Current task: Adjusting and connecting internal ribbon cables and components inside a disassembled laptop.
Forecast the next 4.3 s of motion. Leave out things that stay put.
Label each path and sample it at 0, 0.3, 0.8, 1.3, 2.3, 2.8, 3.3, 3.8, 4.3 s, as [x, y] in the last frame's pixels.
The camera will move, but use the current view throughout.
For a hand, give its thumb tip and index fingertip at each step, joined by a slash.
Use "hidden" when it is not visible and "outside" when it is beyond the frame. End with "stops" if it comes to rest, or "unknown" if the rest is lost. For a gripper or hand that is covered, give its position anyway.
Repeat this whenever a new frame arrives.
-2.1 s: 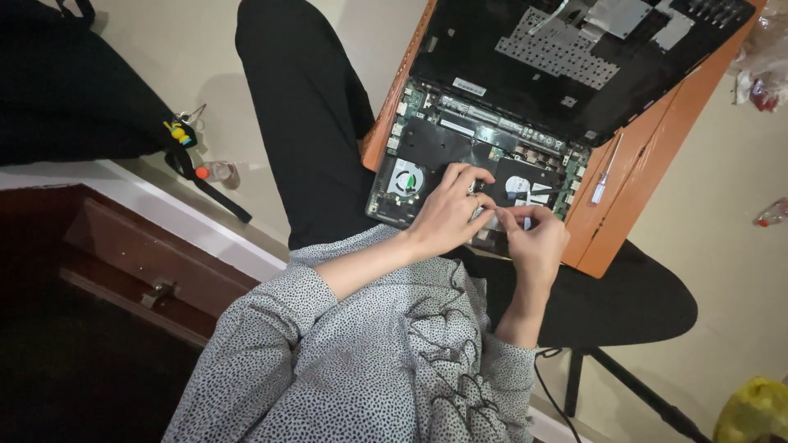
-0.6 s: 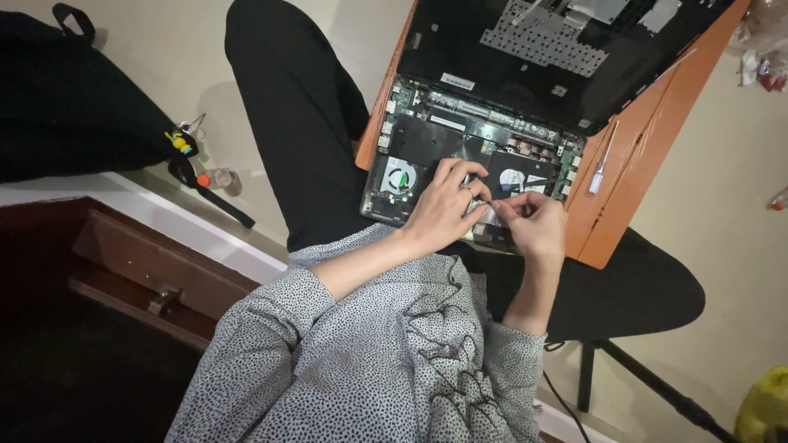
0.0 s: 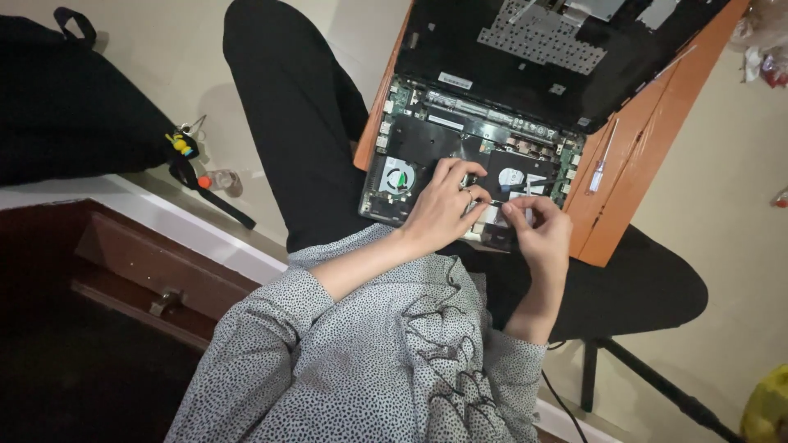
silver metal tweezers: [502, 204] [505, 206] [522, 209] [525, 218] [497, 229] [492, 230] stops
left hand: [483, 204]/[483, 201] [482, 205]/[480, 202] [485, 216]/[485, 209] [489, 220]/[482, 221] [493, 214]/[497, 207] stops
right hand: [506, 208]/[512, 206] [509, 214]/[512, 209] [542, 218]/[555, 201] [526, 227]/[532, 224] [497, 239]/[502, 229] [489, 241]/[495, 228] stops

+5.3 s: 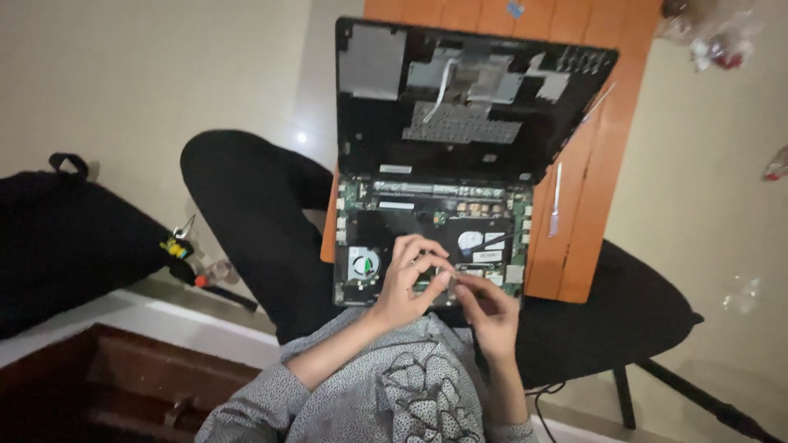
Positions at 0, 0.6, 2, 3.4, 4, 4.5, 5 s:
silver metal tweezers: [456, 278] [456, 274] [462, 286] [457, 297] [452, 297] [458, 297] [463, 298]
left hand: [450, 272]/[452, 273] [448, 272]/[448, 273] [452, 279]/[453, 283] [460, 287]/[460, 282] [454, 284]/[448, 290] [453, 281]/[449, 285] [456, 281]/[453, 285]
right hand: [455, 290]/[460, 278] [458, 286]/[458, 273] [466, 291]/[463, 283] [462, 307]/[458, 292] [455, 307]/[454, 294] [459, 312]/[464, 293] [472, 314]/[469, 296]

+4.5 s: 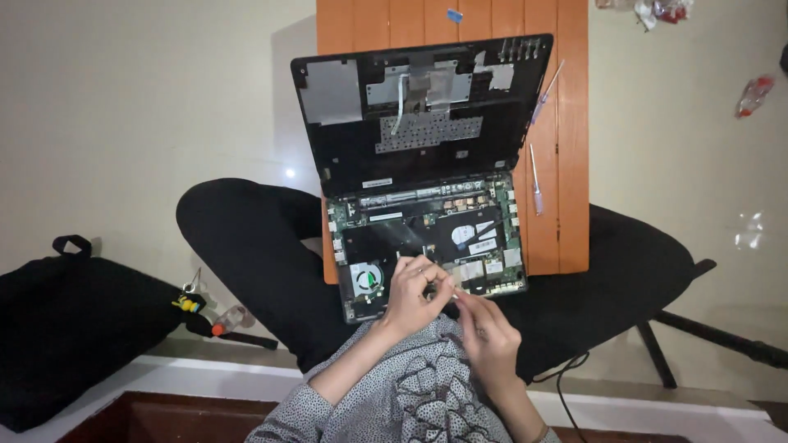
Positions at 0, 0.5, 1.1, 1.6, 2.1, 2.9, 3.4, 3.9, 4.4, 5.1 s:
silver metal tweezers: [457, 297] [462, 297] [479, 275] [474, 271] [474, 270] [476, 272] [476, 272] [476, 272] [476, 267] [477, 264]
right hand: [461, 311]/[461, 292] [474, 310]/[467, 294] [488, 284]/[480, 270] [495, 268]/[485, 264] [493, 265]/[482, 262] [486, 266]/[478, 262] [487, 262]/[481, 265] [486, 266]/[481, 264] [491, 267]/[485, 260] [493, 266]/[484, 266]

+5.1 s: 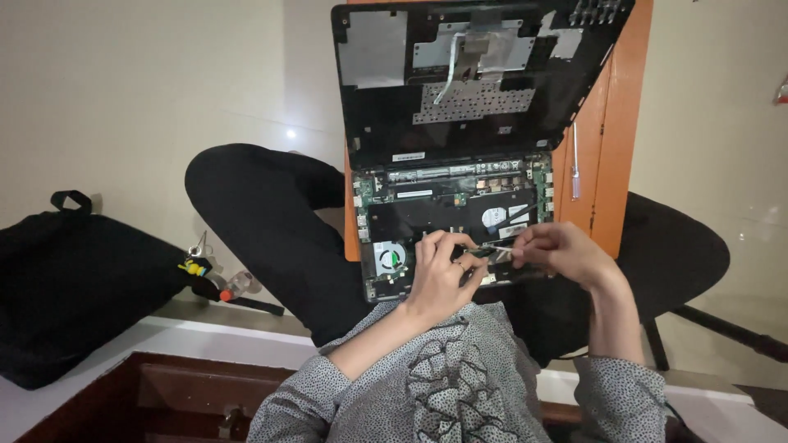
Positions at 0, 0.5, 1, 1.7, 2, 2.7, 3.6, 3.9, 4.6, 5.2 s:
silver metal tweezers: [504, 250] [498, 266] [482, 276] [480, 280] [477, 287] [479, 277] [476, 275] stops
left hand: [484, 263]/[477, 266] [473, 259]/[472, 248] [473, 263]/[468, 247] [472, 268]/[477, 261] [479, 273]/[476, 270] [477, 265]/[473, 264] [472, 259]/[468, 251] [473, 258]/[468, 248] [472, 256]/[473, 243] [474, 254]/[475, 242]
right hand: [521, 253]/[512, 252] [512, 263]/[507, 263] [497, 291]/[490, 286] [488, 286]/[479, 290] [484, 292]/[482, 298] [485, 301]/[482, 287] [482, 300]/[481, 288] [482, 299]/[479, 287] [478, 292]/[475, 280] [477, 291]/[475, 279]

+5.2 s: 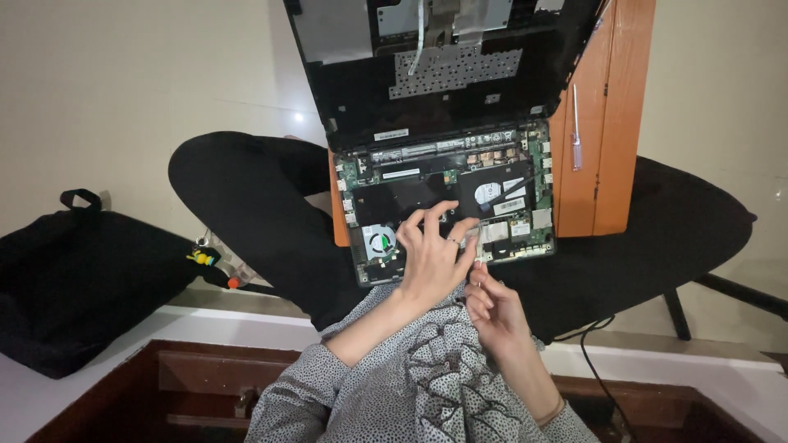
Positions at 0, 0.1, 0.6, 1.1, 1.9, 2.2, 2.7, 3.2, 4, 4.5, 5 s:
silver metal tweezers: [479, 252] [479, 252] [480, 253] [500, 267] [602, 194] [578, 193] [567, 189] [578, 197] stops
black precision screwdriver with blue cap: [504, 197] [504, 197] [504, 197] [504, 197] [504, 197] [504, 197] [504, 197] [513, 185] [526, 216] stops
right hand: [482, 273]/[480, 261] [482, 272]/[479, 260] [485, 273]/[481, 260] [507, 279]/[497, 271] [604, 211]/[600, 210] [586, 208]/[587, 206] [567, 203]/[581, 192] [516, 186]/[506, 181] [518, 207]/[526, 204] [517, 209]/[522, 205] [510, 209]/[523, 205]

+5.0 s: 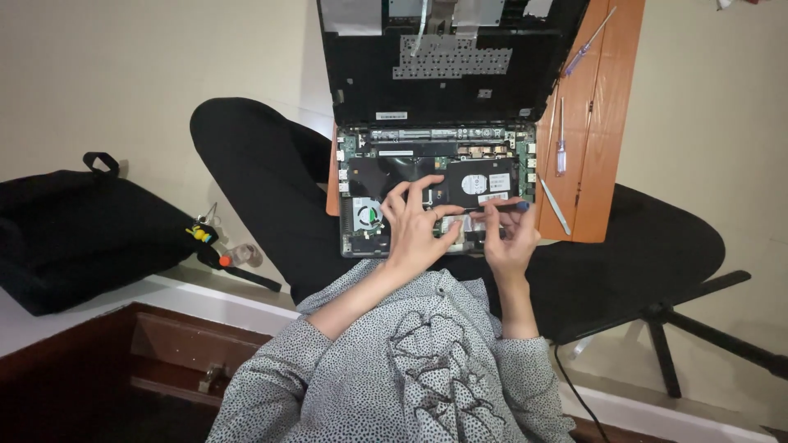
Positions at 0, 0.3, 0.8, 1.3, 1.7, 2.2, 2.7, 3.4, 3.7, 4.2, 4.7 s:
black precision screwdriver with blue cap: [496, 209] [493, 210] [490, 211] [485, 212] [480, 213] [485, 214] [479, 213] [477, 212] [483, 211] stops
right hand: [488, 206]/[500, 203] [482, 209]/[490, 204] [474, 205]/[480, 206] [466, 205]/[474, 206] [464, 209]/[471, 207] [459, 212]/[476, 210] [463, 210]/[470, 207] [464, 211]/[471, 207] [467, 208]/[477, 205] [467, 209]/[469, 205] [466, 205]/[477, 204]

